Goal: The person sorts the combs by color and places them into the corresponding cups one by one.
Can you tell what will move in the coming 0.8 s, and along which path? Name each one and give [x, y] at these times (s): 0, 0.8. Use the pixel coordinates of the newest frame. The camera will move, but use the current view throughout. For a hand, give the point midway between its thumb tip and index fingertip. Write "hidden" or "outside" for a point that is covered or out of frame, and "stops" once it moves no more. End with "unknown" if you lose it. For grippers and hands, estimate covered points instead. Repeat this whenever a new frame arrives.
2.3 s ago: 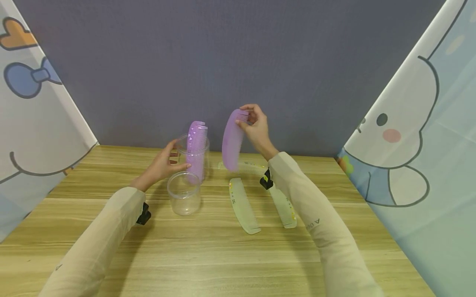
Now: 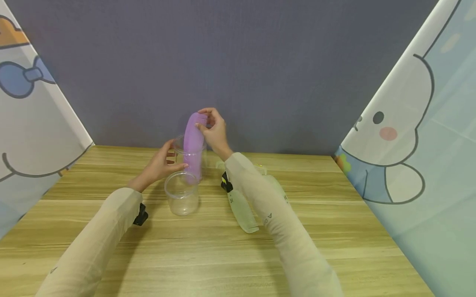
right hand: [194, 117] [191, 128]

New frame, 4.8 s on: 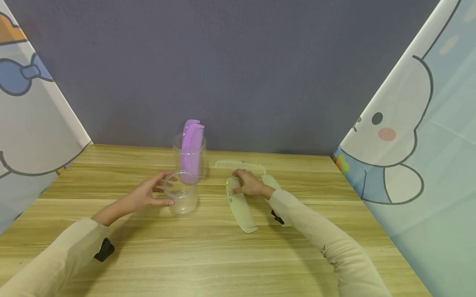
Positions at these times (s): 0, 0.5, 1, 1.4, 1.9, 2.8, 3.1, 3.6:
pale yellow-green comb: [239, 205] [240, 205] [240, 206] [239, 203] [238, 198] [233, 172] [230, 163] [222, 150]
right hand: [229, 185] [228, 187] [230, 183] [233, 177] [233, 170] [234, 145] [233, 134] [225, 120]

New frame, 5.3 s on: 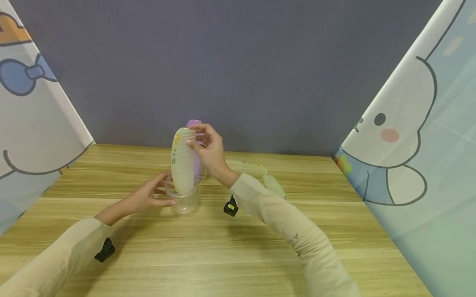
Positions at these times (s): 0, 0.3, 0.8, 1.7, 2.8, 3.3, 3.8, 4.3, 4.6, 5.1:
pale yellow-green comb: [182, 162] [183, 171] [184, 177] stops
right hand: [184, 134] [184, 144] [187, 150] [190, 151] [221, 157] [238, 158] [242, 159] [241, 165] stops

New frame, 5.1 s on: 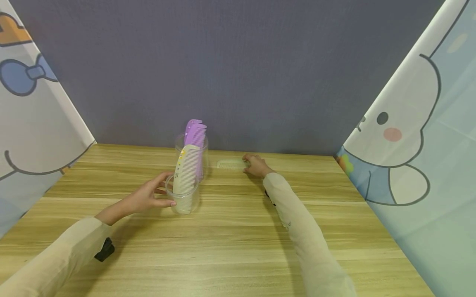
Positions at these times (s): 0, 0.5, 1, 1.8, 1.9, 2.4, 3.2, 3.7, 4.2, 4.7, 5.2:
pale yellow-green comb: [240, 165] [241, 164] [241, 164] [241, 165] [241, 165] [241, 162] [238, 150] [231, 148] [229, 139] [220, 133] [204, 141]
right hand: [241, 165] [240, 165] [241, 164] [243, 162] [243, 162] [242, 159] [241, 147] [235, 146] [231, 138] [223, 132] [205, 143]

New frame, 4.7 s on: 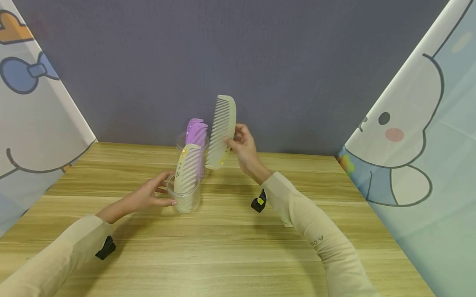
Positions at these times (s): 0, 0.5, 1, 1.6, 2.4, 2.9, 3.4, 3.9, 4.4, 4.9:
pale yellow-green comb: [222, 132] [205, 141] [194, 156] [188, 166] [186, 176] stops
right hand: [225, 132] [207, 143] [196, 157] [190, 166] [191, 167] [192, 166] [195, 166] [213, 166] [239, 172] [262, 176]

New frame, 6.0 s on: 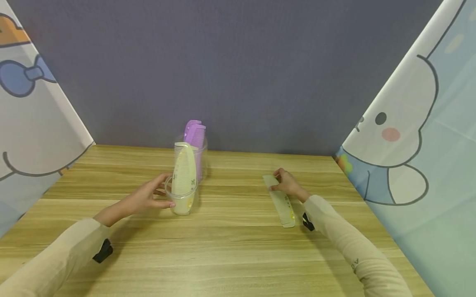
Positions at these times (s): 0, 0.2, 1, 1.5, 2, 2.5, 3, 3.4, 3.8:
pale yellow-green comb: [280, 201] [280, 201] [279, 201] [279, 200] [277, 191] [266, 178] [251, 174] [234, 169] [220, 156]
right hand: [272, 183] [272, 183] [274, 179] [275, 177] [274, 165] [266, 152] [251, 148] [235, 143] [225, 130]

